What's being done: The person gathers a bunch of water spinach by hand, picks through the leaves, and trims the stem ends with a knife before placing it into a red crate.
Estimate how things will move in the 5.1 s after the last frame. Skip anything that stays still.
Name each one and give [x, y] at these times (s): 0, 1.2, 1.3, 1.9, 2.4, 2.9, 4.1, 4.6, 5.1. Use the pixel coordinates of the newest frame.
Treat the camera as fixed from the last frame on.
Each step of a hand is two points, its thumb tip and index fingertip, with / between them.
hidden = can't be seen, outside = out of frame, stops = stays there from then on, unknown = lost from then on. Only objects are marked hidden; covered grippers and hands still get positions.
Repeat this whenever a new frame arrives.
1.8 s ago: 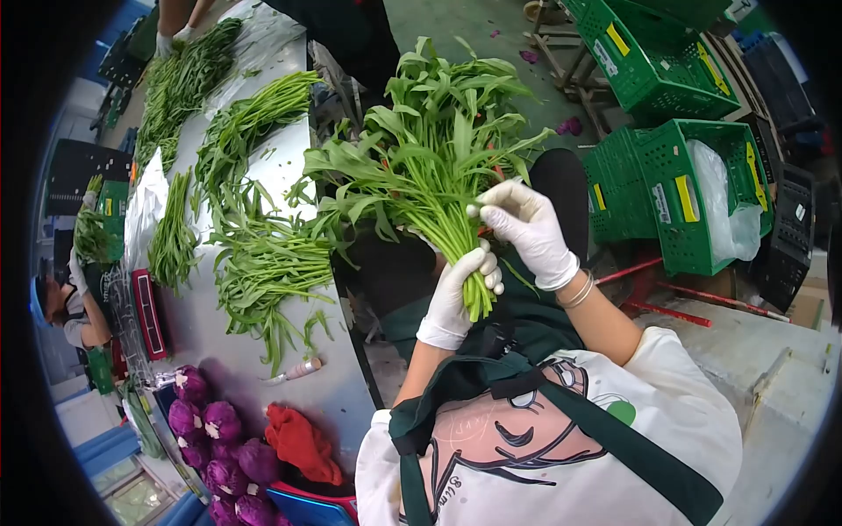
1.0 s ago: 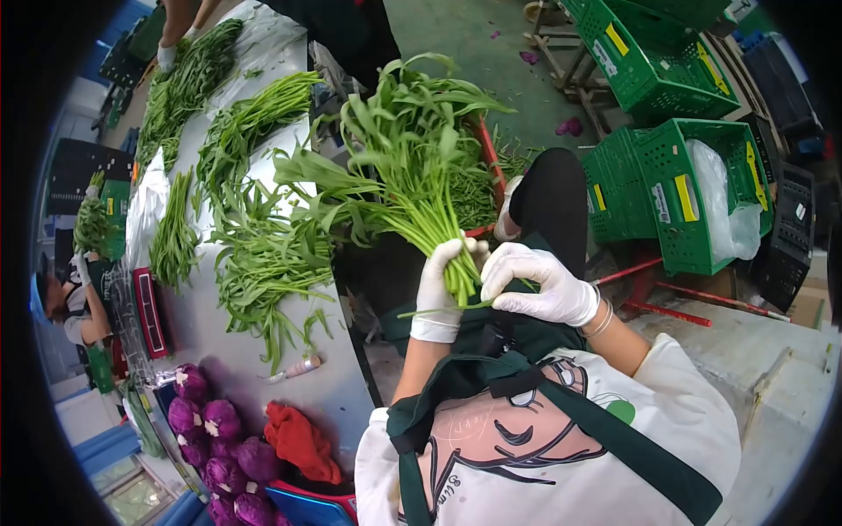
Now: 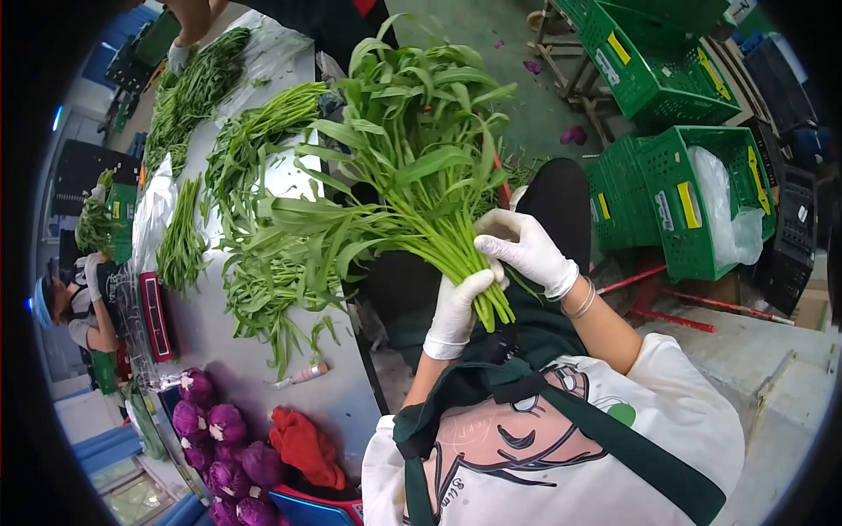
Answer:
water spinach bunch: [414, 197] [430, 185] [435, 186] [452, 200] [455, 199] [462, 204] [454, 190] [427, 120] [234, 70]
left hand: [490, 273]/[491, 256] [494, 267]/[495, 256] [500, 267]/[503, 256] [529, 293]/[526, 287] [527, 295]/[523, 288] [528, 297]/[526, 291] [406, 217]/[433, 193] [389, 241]/[399, 218] [319, 347]/[310, 329]
right hand: [479, 240]/[479, 239] [557, 179]/[556, 178] [532, 215]/[518, 227] [509, 219]/[520, 209] [484, 195]/[499, 189] [529, 164]/[532, 157] [555, 167]/[552, 157] [561, 94]/[554, 66] [404, 15]/[389, 4]

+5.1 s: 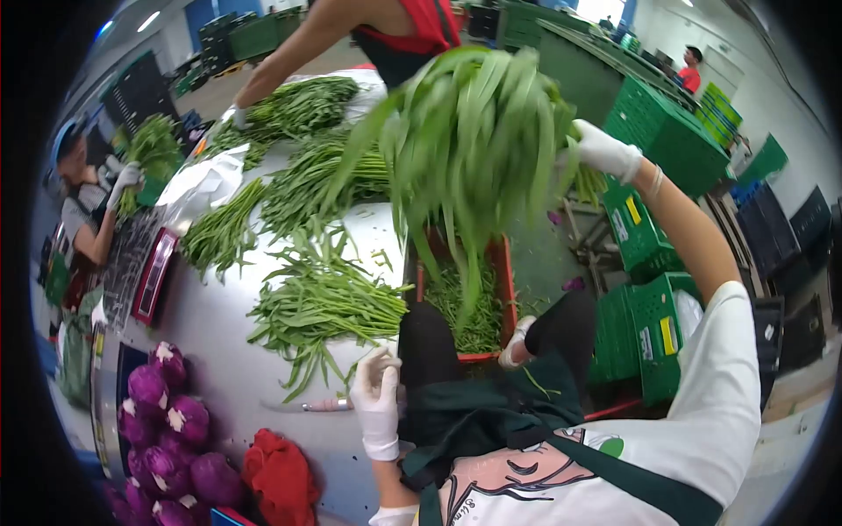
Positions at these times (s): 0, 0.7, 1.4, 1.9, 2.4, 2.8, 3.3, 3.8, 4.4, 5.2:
water spinach bunch: [474, 131] [131, 311] [212, 333] [212, 324] stops
water spinach bunch: [325, 300] [325, 300] [325, 300] [325, 300] [355, 296] [451, 281] [512, 283] [480, 289] [503, 296] [532, 265]
left hand: [391, 368]/[384, 351] [364, 385]/[357, 380] [373, 387]/[360, 375] [374, 383]/[364, 373] [402, 367]/[399, 355] [491, 285]/[496, 284] [546, 329]/[534, 309] [529, 318]/[529, 304] [554, 334]/[551, 317] [485, 278]/[512, 273]
right hand: [558, 161]/[548, 149] [185, 258]/[188, 250] [238, 279]/[230, 271] [341, 285]/[357, 251] [413, 307]/[408, 285] [510, 344]/[509, 300] [523, 290]/[522, 273] [565, 314]/[542, 272] [531, 303]/[526, 254] [579, 207]/[574, 194]

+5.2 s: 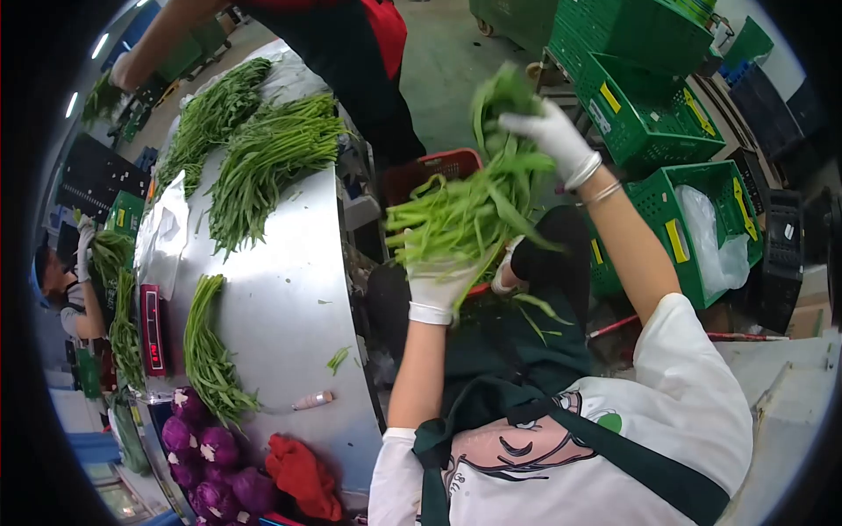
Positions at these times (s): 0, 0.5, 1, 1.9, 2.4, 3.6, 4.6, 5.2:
water spinach bunch: [480, 197] [496, 127] [511, 106] [533, 100] [541, 134] [539, 94] [535, 125] [553, 110]
left hand: [415, 236]/[453, 217] [508, 240]/[510, 217] [489, 227]/[491, 206] [467, 219]/[472, 218] [398, 208]/[408, 238] [474, 233]/[455, 226] [437, 211]/[455, 216] [460, 242]/[451, 239]
right hand: [503, 119]/[498, 102] [485, 61]/[470, 41] outside [565, 12]/[550, 12] [569, 44]/[550, 46] outside [585, 33]/[555, 25] [580, 24]/[559, 21]

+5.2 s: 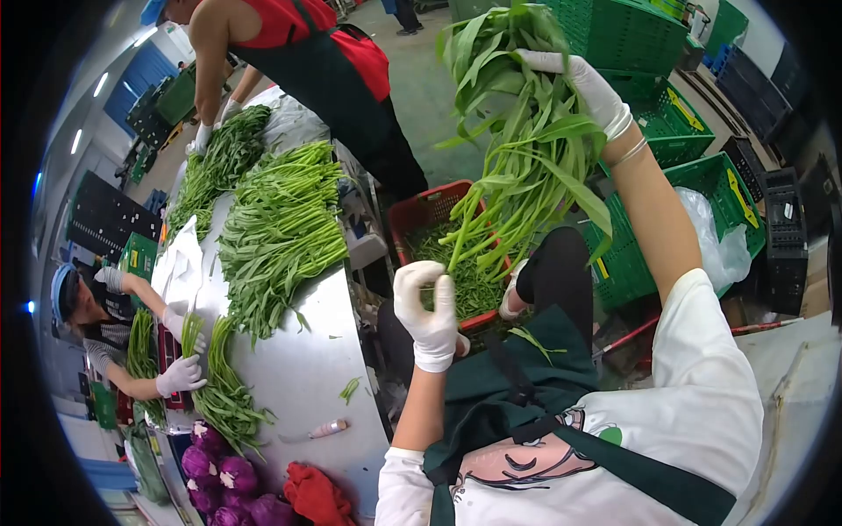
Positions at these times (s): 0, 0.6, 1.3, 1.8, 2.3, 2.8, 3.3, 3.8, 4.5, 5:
water spinach bunch: [524, 138] [522, 135] [504, 160] [515, 142] [499, 150] [510, 152] [537, 136] [518, 145] [528, 148] [520, 165]
left hand: [446, 273]/[437, 271] [483, 291]/[484, 287] [461, 233]/[476, 226] [473, 262]/[470, 260] [491, 260]/[496, 240] [465, 258]/[473, 247] [464, 283]/[461, 270] [475, 244]/[480, 235] [429, 276]/[415, 259] [492, 264]/[485, 244]
right hand: [525, 56]/[509, 56] [526, 45]/[510, 44] [493, 88]/[467, 77] [531, 55]/[503, 51] [491, 77]/[470, 66] [504, 66]/[495, 67] [545, 42]/[539, 49] [517, 57]/[507, 59] [539, 53]/[530, 58] [514, 74]/[504, 77]

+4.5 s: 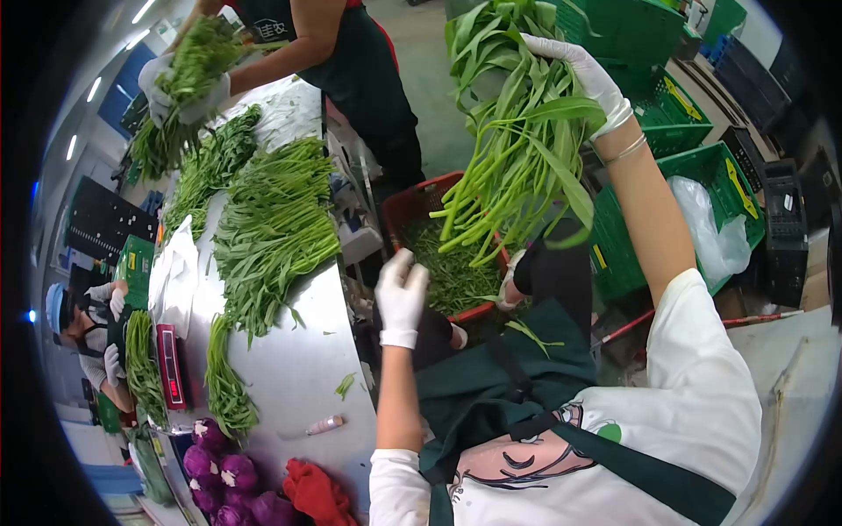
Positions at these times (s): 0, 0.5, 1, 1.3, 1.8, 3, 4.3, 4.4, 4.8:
water spinach bunch: [516, 138] [505, 156] [502, 157] [489, 154] [517, 133] [484, 183] [492, 214] [490, 220] [483, 237]
left hand: [421, 270]/[407, 253] [481, 258]/[473, 237] [467, 244]/[462, 237] [460, 256]/[460, 255] [447, 284]/[437, 264] [466, 304]/[493, 301] [465, 295]/[451, 287] [461, 298]/[450, 288] [457, 298]/[446, 289]
right hand: [524, 39]/[516, 45] [496, 61]/[486, 64] [496, 70]/[481, 68] [488, 80]/[473, 72] [548, 36]/[531, 29] [469, 89]/[450, 106] [477, 258]/[478, 242] [477, 260]/[480, 247] [492, 246]/[499, 240]

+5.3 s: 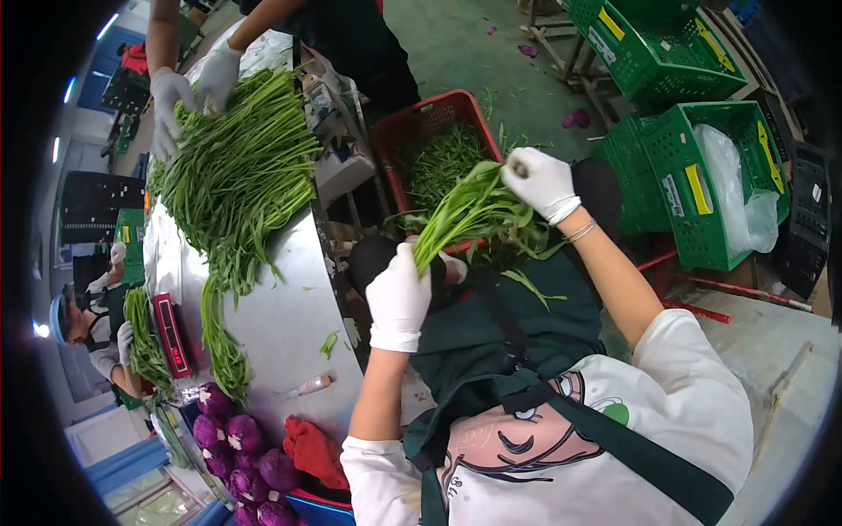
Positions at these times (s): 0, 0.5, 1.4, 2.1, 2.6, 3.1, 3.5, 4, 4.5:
water spinach bunch: [474, 204] [457, 180] [453, 194] [449, 172] [461, 163] [439, 200] [435, 213] [412, 189] [417, 181]
left hand: [425, 264]/[412, 253] [402, 245]/[388, 240] [395, 258]/[389, 245] [432, 221]/[432, 228] [500, 268]/[502, 264] [499, 305]/[493, 310] [503, 322]/[497, 325] [485, 309]/[484, 304] [478, 296]/[477, 299]
right hand: [510, 168]/[516, 168] [529, 171]/[535, 170] [484, 199]/[489, 192] [476, 249]/[482, 258] [490, 242]/[443, 235] [464, 309]/[441, 275] [538, 331]/[525, 305] [476, 187]/[465, 176] [453, 170]/[462, 156]

